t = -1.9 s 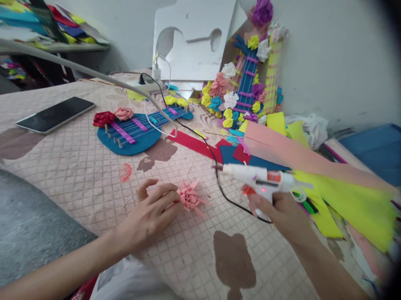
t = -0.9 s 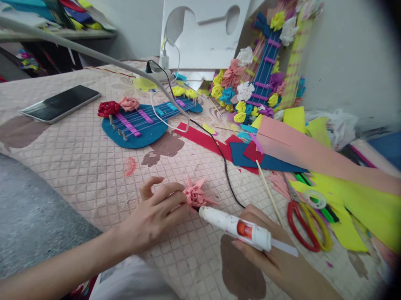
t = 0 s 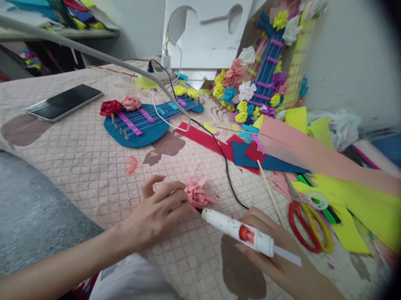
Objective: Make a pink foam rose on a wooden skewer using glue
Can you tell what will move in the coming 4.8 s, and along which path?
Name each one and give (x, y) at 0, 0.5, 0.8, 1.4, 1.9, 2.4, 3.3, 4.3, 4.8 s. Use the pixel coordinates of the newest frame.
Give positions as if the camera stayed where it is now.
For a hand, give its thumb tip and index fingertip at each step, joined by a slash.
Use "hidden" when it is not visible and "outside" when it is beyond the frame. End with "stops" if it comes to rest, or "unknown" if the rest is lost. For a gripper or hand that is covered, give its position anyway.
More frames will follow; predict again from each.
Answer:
white hot glue gun: (237, 231) (238, 233) (253, 233) (245, 125) (236, 121) (238, 125) stops
left hand: (185, 207)/(192, 208) (185, 205)/(192, 206) (182, 201)/(191, 205) (185, 198)/(194, 204) (187, 199)/(194, 204) (189, 200)/(194, 203) (187, 195)/(194, 185) (178, 193)/(186, 188) (187, 195)/(192, 184)
right hand: (240, 246)/(245, 246) (240, 249)/(240, 245) (248, 246)/(252, 244) (238, 133)/(240, 137) (234, 130)/(238, 126) (210, 201)/(216, 173) (202, 205)/(204, 179) stops

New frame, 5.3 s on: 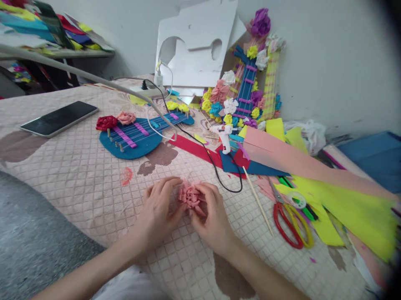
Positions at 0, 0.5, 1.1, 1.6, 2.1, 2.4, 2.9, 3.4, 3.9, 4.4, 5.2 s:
pink foam rose with pointed petals: (190, 197) (193, 194) (204, 181) (227, 167) (222, 170) (226, 175) (226, 178) (225, 176) (224, 177) stops
wooden skewer: (258, 201) (258, 201) (258, 201) (258, 201) (258, 201) (259, 200) (310, 197) (307, 219) (307, 217) (291, 202) (302, 218)
left hand: (181, 201)/(184, 185) (185, 200)/(190, 182) (200, 188)/(206, 167) (228, 178)/(230, 160) (221, 178)/(224, 159) (224, 185)/(229, 166) (222, 187)/(228, 168) (222, 187)/(230, 169) (224, 186)/(230, 170) (224, 187)/(231, 171) (221, 187)/(231, 173)
right hand: (195, 211)/(194, 186) (200, 207)/(201, 181) (225, 196)/(231, 177) (264, 190)/(258, 185) (271, 188)/(267, 192) (257, 195)/(258, 197) (300, 192)/(299, 195) (270, 205)/(266, 202) (273, 203)/(267, 201) (272, 195)/(265, 194) (269, 204)/(262, 200)

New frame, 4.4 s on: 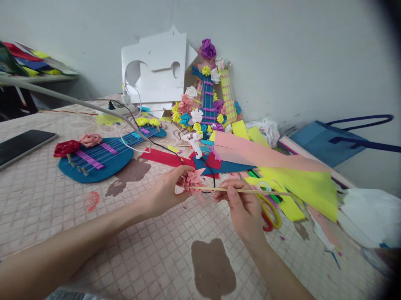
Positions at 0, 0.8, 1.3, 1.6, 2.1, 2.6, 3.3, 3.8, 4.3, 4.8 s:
wooden skewer: (240, 191) (243, 202) (244, 202) (239, 195) (246, 199) (247, 205) (239, 193) (246, 201) (244, 197) (246, 202)
right hand: (229, 188)/(224, 188) (225, 196)/(219, 194) (227, 195)/(220, 195) (231, 193)/(224, 191) (231, 193)/(224, 195) (228, 200)/(223, 199) (232, 189)/(225, 191) (229, 196)/(223, 195) (231, 192)/(225, 192) (229, 197)/(222, 194)

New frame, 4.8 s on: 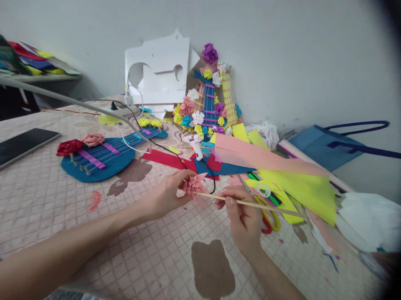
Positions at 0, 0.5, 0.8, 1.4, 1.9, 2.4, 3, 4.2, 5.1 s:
pink foam rose with pointed petals: (194, 186) (194, 186) (188, 191) (184, 203) (182, 204) stops
wooden skewer: (247, 203) (262, 181) (239, 196) (229, 197) (230, 197) (229, 197) (230, 188) (199, 216) (203, 218)
left hand: (192, 195)/(198, 179) (190, 193)/(195, 178) (189, 200)/(193, 186) (180, 211)/(191, 198) (177, 211)/(190, 199) (174, 211)/(190, 200) (176, 208)/(189, 200) (172, 202)/(190, 193) (171, 223)/(181, 207)
right hand: (229, 199)/(223, 196) (256, 177)/(251, 178) (232, 186)/(231, 178) (228, 187)/(228, 180) (228, 187)/(228, 187) (227, 189)/(225, 187) (230, 187)/(229, 188) (193, 220)/(196, 225) (200, 220)/(196, 222)

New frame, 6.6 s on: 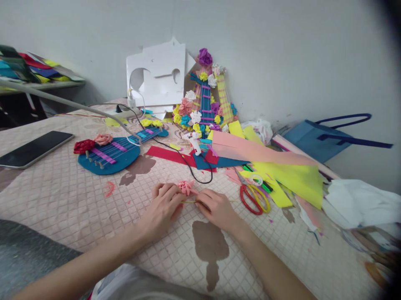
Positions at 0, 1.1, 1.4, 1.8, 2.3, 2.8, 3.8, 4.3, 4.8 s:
left hand: (181, 203)/(188, 203) (177, 203)/(185, 203) (177, 201)/(182, 202) (177, 204)/(182, 205) (177, 200)/(179, 201) (176, 200)/(180, 199) (179, 200)/(182, 201) stops
right hand: (197, 203)/(196, 205) (196, 204)/(192, 202) (194, 205)/(192, 206) (188, 208)/(184, 203) (187, 204)/(182, 202) (187, 202)/(181, 199) (186, 204)/(183, 204) (188, 205)/(184, 205) (190, 206)/(185, 202)

